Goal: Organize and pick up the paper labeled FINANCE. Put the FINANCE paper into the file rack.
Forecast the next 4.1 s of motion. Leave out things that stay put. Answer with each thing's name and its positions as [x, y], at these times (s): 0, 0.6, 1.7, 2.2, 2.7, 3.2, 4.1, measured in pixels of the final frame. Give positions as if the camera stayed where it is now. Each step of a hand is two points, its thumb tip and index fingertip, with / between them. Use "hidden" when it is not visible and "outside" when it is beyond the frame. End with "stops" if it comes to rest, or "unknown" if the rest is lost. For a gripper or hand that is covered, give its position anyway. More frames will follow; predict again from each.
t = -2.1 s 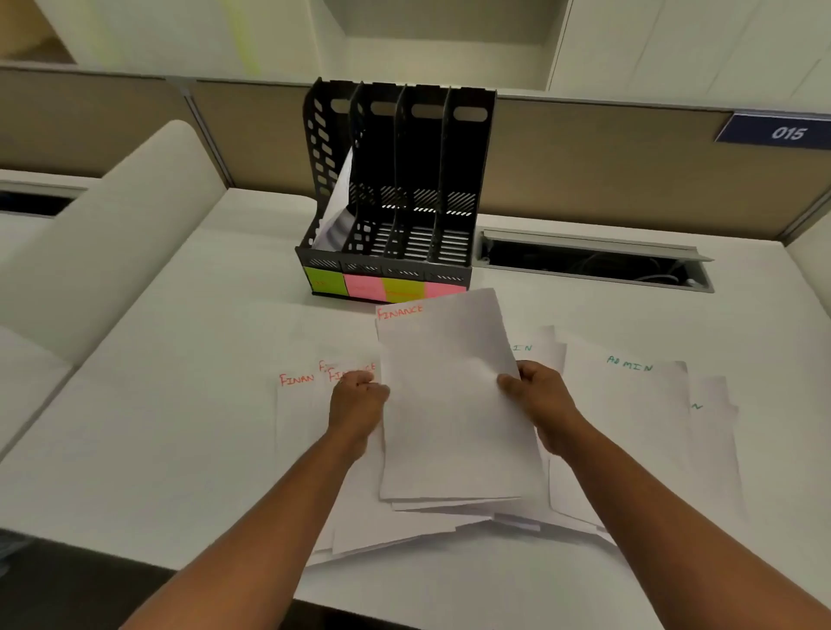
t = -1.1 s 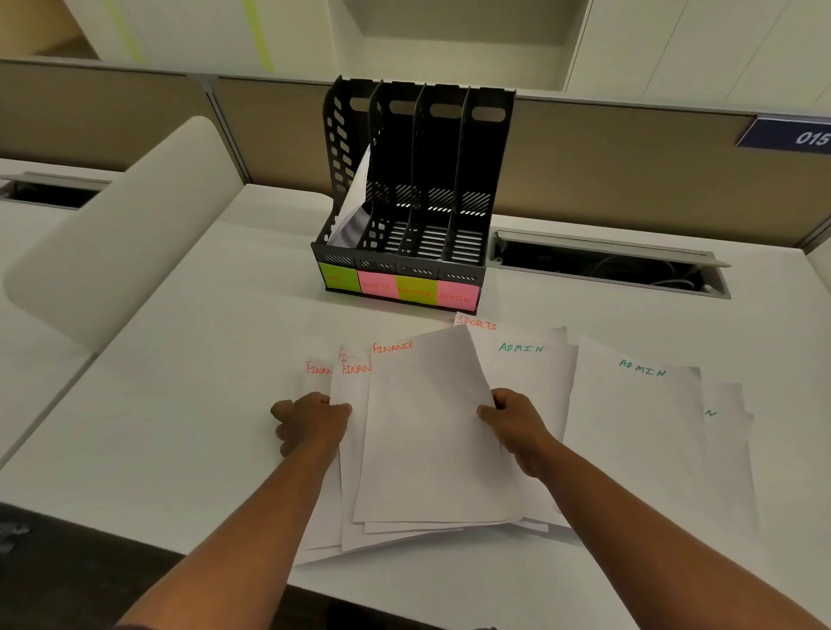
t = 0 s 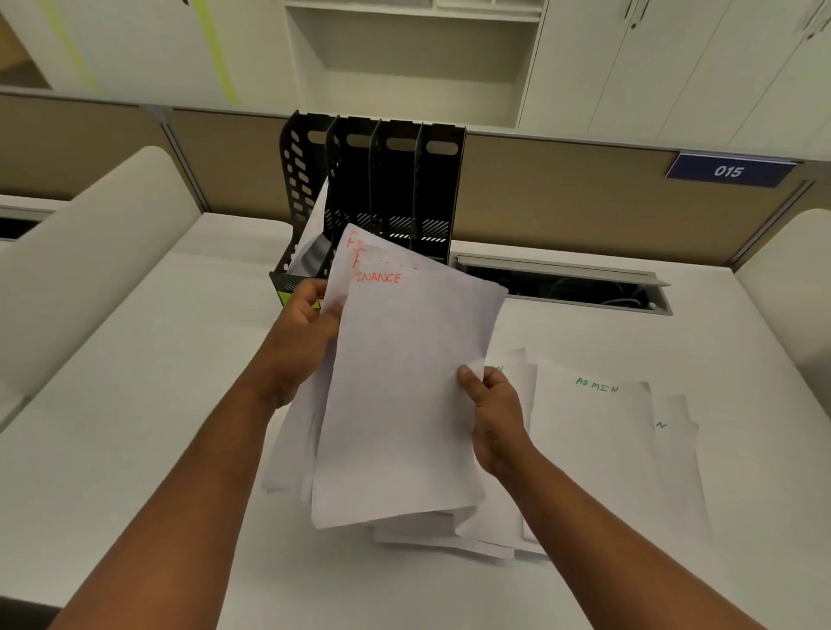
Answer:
stack of white papers labeled FINANCE: [396, 387] [453, 295] [468, 373] [466, 361] [470, 360] [461, 326] [365, 197]
left hand: [351, 293]/[349, 282] [389, 262]/[408, 250] [423, 349]/[444, 342] [392, 347]/[422, 340] [401, 362]/[431, 363] [414, 301]/[415, 298] [323, 204]/[326, 191]
right hand: [459, 368]/[457, 372] [505, 324]/[508, 312] [503, 385]/[494, 368] [512, 399]/[523, 416] [509, 408]/[513, 416] [507, 323]/[499, 343] [446, 295]/[440, 301]

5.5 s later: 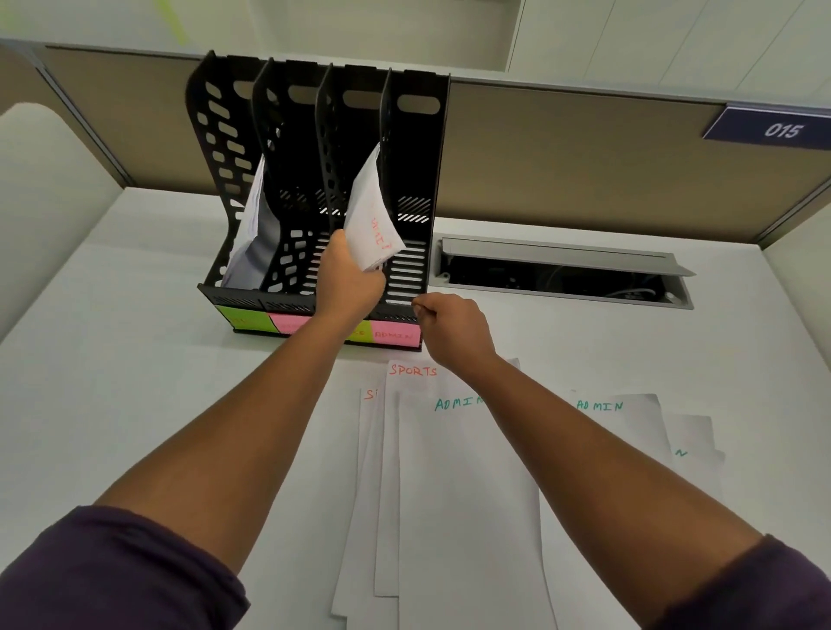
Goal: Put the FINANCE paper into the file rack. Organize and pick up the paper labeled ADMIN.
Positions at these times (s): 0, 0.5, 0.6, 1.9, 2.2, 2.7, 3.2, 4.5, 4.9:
stack of white papers labeled FINANCE: [369, 218] [370, 238] stops
stack of white papers labeled ADMIN: [617, 448] [617, 448] [617, 448] [617, 448] [606, 492] [612, 491] [460, 479] [434, 479] [437, 487]
stack of white papers labeled SPORTS: [382, 487] [382, 487] [382, 487] [388, 498] [427, 523] [454, 571] outside stops
left hand: [376, 272]/[357, 243] [389, 430]/[384, 411] [393, 455]/[384, 434] [396, 467]/[406, 459] [442, 485]/[432, 467] [417, 481]/[412, 494] [441, 448]/[391, 421] [398, 443]/[397, 427] [395, 448]/[392, 432]
right hand: [428, 307]/[415, 309] [484, 441]/[495, 407] [478, 483]/[499, 440] [489, 514]/[511, 460] [432, 522]/[458, 453] [498, 512]/[493, 456] [410, 513]/[448, 428] [491, 473]/[496, 442] [546, 485]/[587, 443]

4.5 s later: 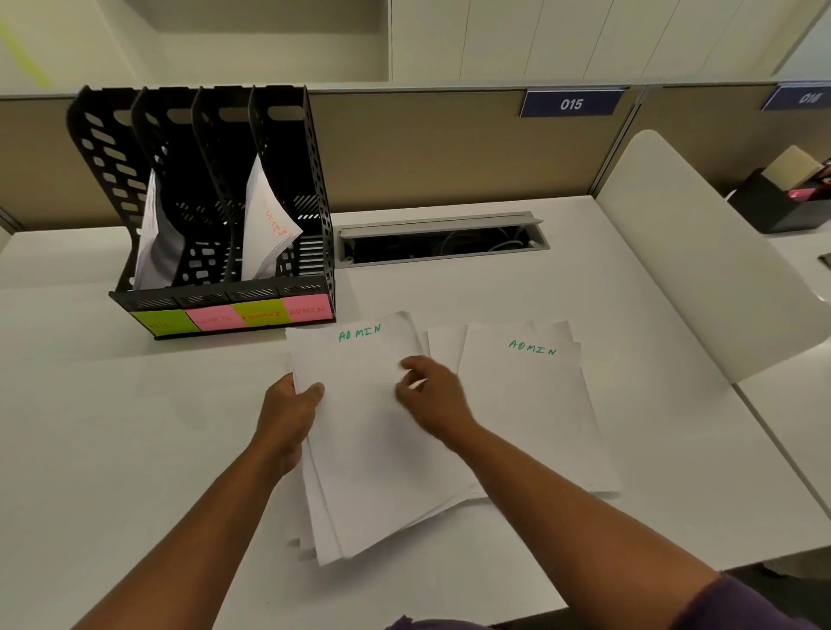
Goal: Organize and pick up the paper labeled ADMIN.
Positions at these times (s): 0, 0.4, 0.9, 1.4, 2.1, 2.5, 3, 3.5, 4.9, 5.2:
stack of white papers labeled ADMIN: [374, 435] [380, 440] [372, 428] [372, 440] [374, 443] [366, 435] [394, 417] [374, 421] [452, 399] [448, 400]
stack of white papers labeled SPORTS: [301, 543] [301, 543] [301, 543] [301, 543] [301, 543] [301, 543] [301, 543] [301, 543] [333, 433] [327, 429]
left hand: [319, 384]/[318, 376] [318, 391]/[316, 383] [319, 370]/[321, 358] [324, 378]/[329, 363] [314, 390]/[311, 380] [304, 386]/[301, 373] [306, 379]/[306, 367] [300, 359]/[322, 359] [317, 383]/[312, 398] [296, 382]/[265, 362]
right hand: [397, 386]/[400, 366] [453, 397]/[479, 359] [447, 363]/[448, 353] [332, 411]/[330, 393] [517, 392]/[555, 373] [583, 352]/[575, 347] [474, 351]/[469, 357] [430, 362]/[433, 366] [487, 387]/[484, 375] [486, 387]/[482, 377]

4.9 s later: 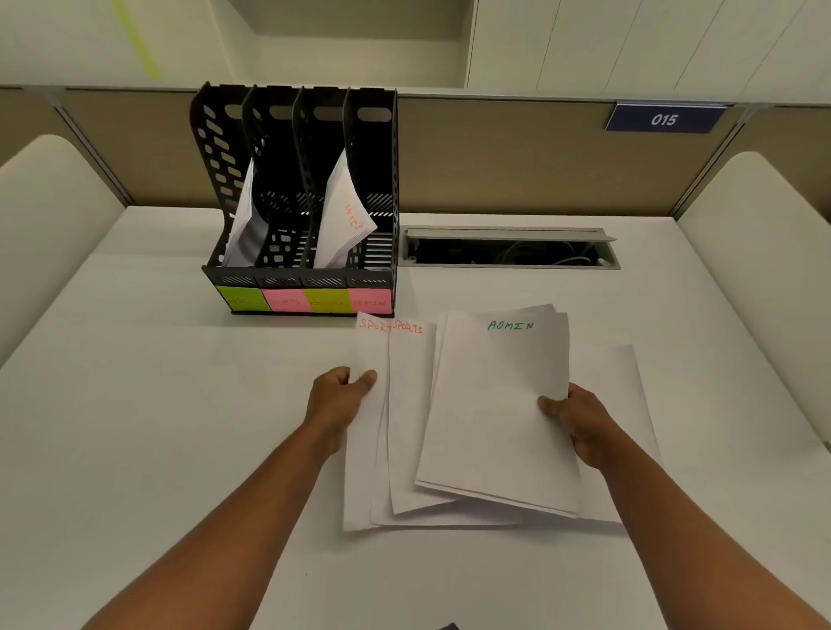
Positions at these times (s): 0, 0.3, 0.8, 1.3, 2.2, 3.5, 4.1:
stack of white papers labeled ADMIN: [499, 409] [496, 410] [492, 417] [512, 398] [502, 409] [435, 345] [432, 334]
stack of white papers labeled SPORTS: [392, 422] [383, 417] [400, 426] [453, 427] stops
left hand: [374, 373]/[367, 387] [355, 369]/[328, 346] [390, 413]/[384, 401] [376, 372]/[366, 387] [356, 402]/[351, 398] [397, 317]/[391, 305] [328, 297]/[385, 280]
right hand: [540, 402]/[538, 390] [539, 402]/[536, 392] [535, 411]/[531, 400] [552, 402]/[551, 390] [546, 406]/[543, 395] [479, 342]/[474, 326] [482, 350]/[478, 323]

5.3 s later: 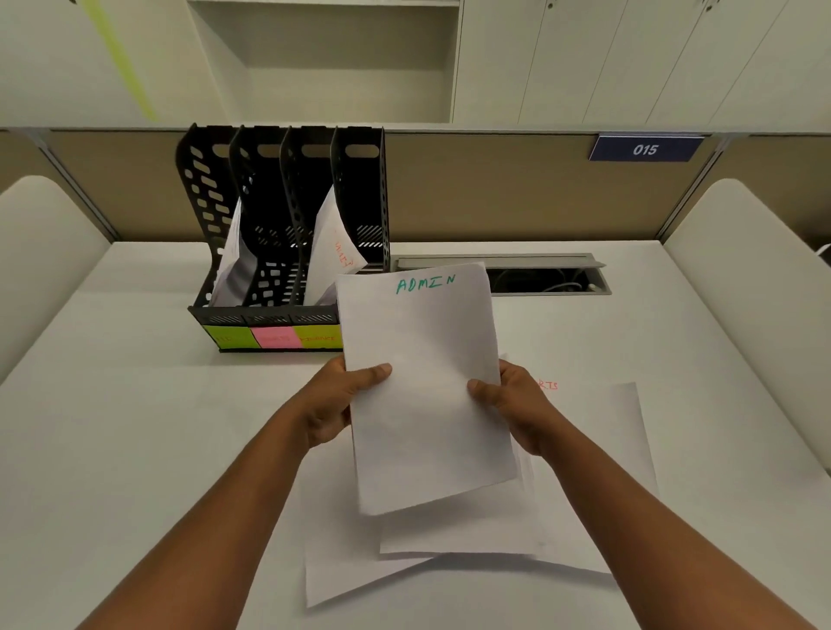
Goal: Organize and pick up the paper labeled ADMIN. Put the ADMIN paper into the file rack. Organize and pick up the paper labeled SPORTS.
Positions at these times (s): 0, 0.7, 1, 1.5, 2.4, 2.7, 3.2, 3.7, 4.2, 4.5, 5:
stack of white papers labeled ADMIN: [426, 387] [338, 241] [337, 217] [355, 151] [367, 211] [381, 248] stops
stack of white papers labeled SPORTS: [461, 522] [461, 522] [461, 522] [461, 522] [461, 522] [461, 522] [461, 522] [489, 498] [481, 527] [464, 542] [466, 584]
left hand: [388, 372]/[390, 360] [293, 243]/[299, 242] [303, 233]/[302, 225] [325, 205]/[317, 180] [375, 276]/[351, 246] [364, 310]/[348, 275] [397, 418]/[388, 403] [399, 462]/[392, 450] [352, 458]/[358, 447] [340, 464]/[334, 471] [338, 428]/[337, 435]
right hand: [470, 384]/[462, 373] [391, 303]/[373, 268] [380, 290]/[359, 267] [374, 292]/[392, 277] [378, 296]/[383, 285] [417, 318]/[425, 308] [479, 404]/[499, 378] [519, 449]/[519, 452] [533, 426]/[542, 435] [527, 442]/[537, 441] [522, 456]/[524, 456]

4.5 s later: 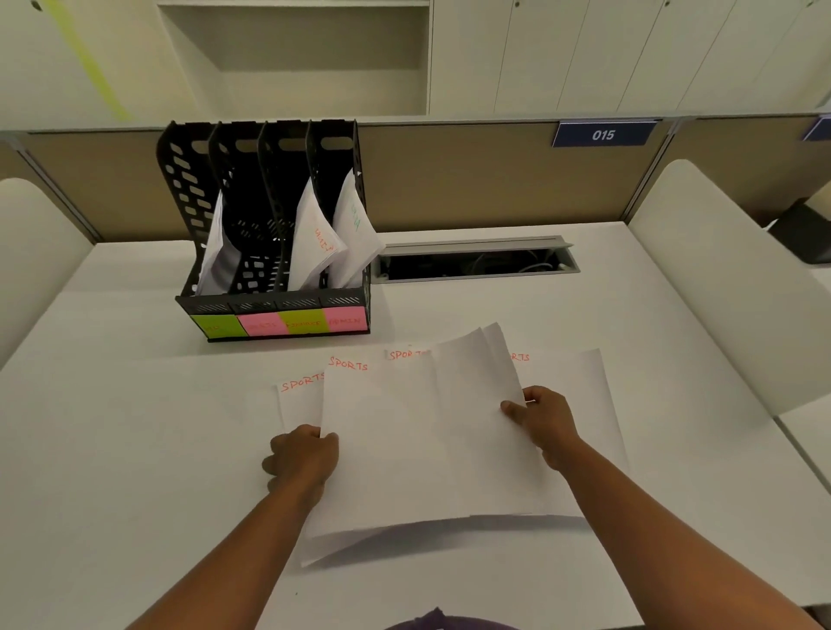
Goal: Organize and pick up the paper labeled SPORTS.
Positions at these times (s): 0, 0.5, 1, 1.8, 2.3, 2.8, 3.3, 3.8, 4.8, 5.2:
stack of white papers labeled SPORTS: [422, 435] [414, 430] [395, 372] [412, 414] [406, 416] [413, 392] [425, 405] [424, 310] [419, 339] [424, 343]
left hand: [329, 437]/[323, 444] [325, 400]/[323, 405] [339, 330]/[340, 314] [370, 395]/[365, 386] [370, 397]/[370, 387] [368, 379]/[371, 371] [373, 375]/[375, 372] [390, 320]/[374, 309] [327, 311]/[361, 299] [348, 340]/[377, 342]
right hand: [503, 405]/[511, 405] [499, 420]/[501, 419] [514, 399]/[507, 400] [499, 373]/[491, 376] [582, 422]/[588, 403] [522, 372]/[514, 368] [488, 352]/[467, 362] [471, 347]/[470, 325] [462, 360]/[464, 370] [467, 382]/[468, 389]

